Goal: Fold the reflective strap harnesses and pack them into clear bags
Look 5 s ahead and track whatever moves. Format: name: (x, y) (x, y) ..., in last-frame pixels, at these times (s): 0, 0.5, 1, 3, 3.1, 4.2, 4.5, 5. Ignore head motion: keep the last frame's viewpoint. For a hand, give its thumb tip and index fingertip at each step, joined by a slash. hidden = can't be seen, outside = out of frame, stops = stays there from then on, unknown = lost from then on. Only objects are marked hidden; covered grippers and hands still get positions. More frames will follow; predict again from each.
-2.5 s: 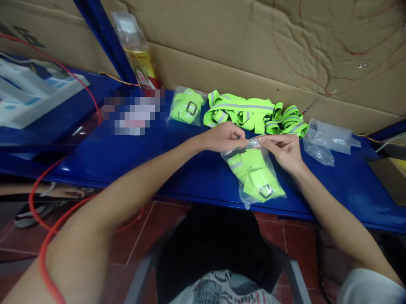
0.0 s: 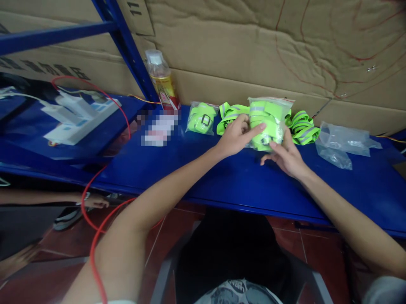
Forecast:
clear bag with folded neon harness: (267, 123) (210, 103) (215, 112) stops
neon reflective harness with black buckle: (233, 117) (233, 117) (233, 117) (255, 125) (255, 125) (260, 131) stops
empty clear plastic bag: (334, 155) (334, 155) (327, 150) hidden (337, 122) (327, 134) stops
left hand: (261, 125)/(252, 128) (212, 95)/(205, 95) (226, 113)/(213, 109) (254, 141)/(248, 135) (251, 143)/(253, 134) (247, 142)/(246, 124) (247, 137)/(242, 123) (251, 137)/(248, 118)
right hand: (268, 144)/(272, 118) (298, 130)/(307, 112) (324, 126)/(325, 128) unknown

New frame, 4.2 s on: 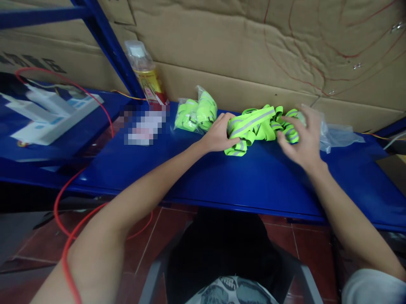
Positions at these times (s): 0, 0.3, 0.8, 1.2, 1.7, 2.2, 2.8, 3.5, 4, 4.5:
neon reflective harness with black buckle: (249, 128) (249, 129) (248, 130) (245, 129) (247, 132) (254, 136) (262, 147) (260, 133) (268, 133) (266, 150)
left hand: (237, 140)/(237, 122) (237, 135)/(232, 120) (241, 135)/(238, 115) (239, 121)/(239, 113) (238, 139)/(242, 118) (255, 160)/(262, 133) (247, 170)/(255, 136) (232, 116)/(227, 112) (234, 134)/(221, 121) (234, 155)/(224, 155)
right hand: (276, 136)/(279, 118) (246, 152)/(244, 134) (251, 153)/(250, 142) (255, 149)/(250, 140) (254, 147)/(255, 136) (274, 130)/(262, 136) (277, 129)/(276, 126) (332, 110)/(340, 122) (372, 99)/(359, 112) outside/(348, 91)

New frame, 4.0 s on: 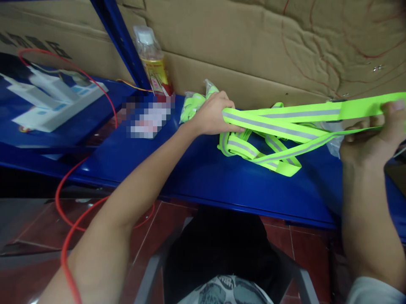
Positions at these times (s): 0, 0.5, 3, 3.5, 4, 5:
neon reflective harness with black buckle: (279, 133) (276, 151) (284, 136) (277, 126) (274, 153) (270, 151)
left hand: (242, 132)/(229, 118) (241, 153)/(230, 153) (243, 142)/(234, 127) (234, 98)/(226, 95) (256, 123)/(251, 122) (241, 110)/(242, 108)
right hand: (395, 103)/(377, 117) outside/(367, 93) unknown

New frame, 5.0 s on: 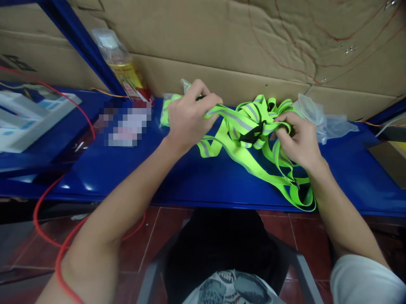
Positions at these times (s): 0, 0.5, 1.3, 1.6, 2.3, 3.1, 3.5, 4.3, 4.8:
neon reflective harness with black buckle: (252, 145) (249, 139) (262, 161) (255, 161) (248, 162) (249, 164) (247, 164) (239, 169) (237, 169)
left hand: (218, 107)/(219, 105) (171, 62)/(174, 57) (229, 128)/(218, 141) (236, 164)/(245, 131) (231, 120)/(236, 113) (242, 137)/(242, 112) (237, 125)/(226, 106) (220, 108)/(208, 126) (170, 95)/(156, 103)

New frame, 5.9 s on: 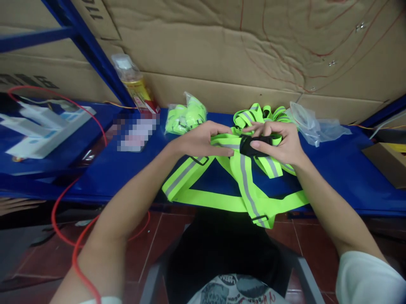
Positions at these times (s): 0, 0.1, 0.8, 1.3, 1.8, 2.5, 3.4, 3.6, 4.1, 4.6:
neon reflective harness with black buckle: (244, 169) (243, 168) (260, 175) (237, 157) (235, 154) (237, 152) (234, 152) (233, 153) (227, 156) (226, 161)
left hand: (237, 155)/(231, 148) (234, 154)/(223, 149) (193, 119)/(183, 133) (197, 111)/(176, 115) (201, 120)/(188, 104) (197, 116)/(183, 104) (195, 91)/(190, 90) (193, 83)/(191, 82) (180, 73)/(191, 85) (217, 113)/(224, 102)

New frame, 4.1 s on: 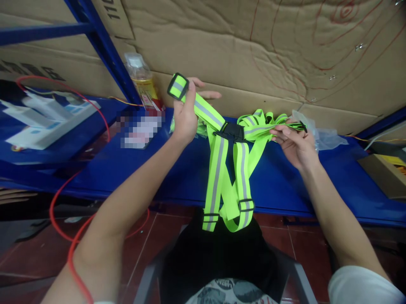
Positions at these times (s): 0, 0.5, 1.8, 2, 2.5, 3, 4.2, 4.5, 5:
neon reflective harness with black buckle: (232, 158) (230, 163) (234, 179) (231, 179) (237, 178) (239, 181) (243, 181) (245, 179) (249, 179)
left hand: (195, 76)/(202, 88) (225, 116)/(232, 106) (235, 167)/(239, 158) (235, 163)/(243, 152) (240, 161)/(242, 161) (244, 164)/(244, 163) (236, 155)/(232, 156) (240, 157)/(231, 154) (242, 160)/(234, 156)
right hand: (280, 130)/(284, 126) (288, 128)/(288, 136) (242, 161)/(257, 162) (242, 162)/(260, 162) (253, 144)/(261, 148) (248, 138)/(242, 144) (248, 166)/(244, 155) (245, 165)/(245, 151) (245, 160)/(256, 155)

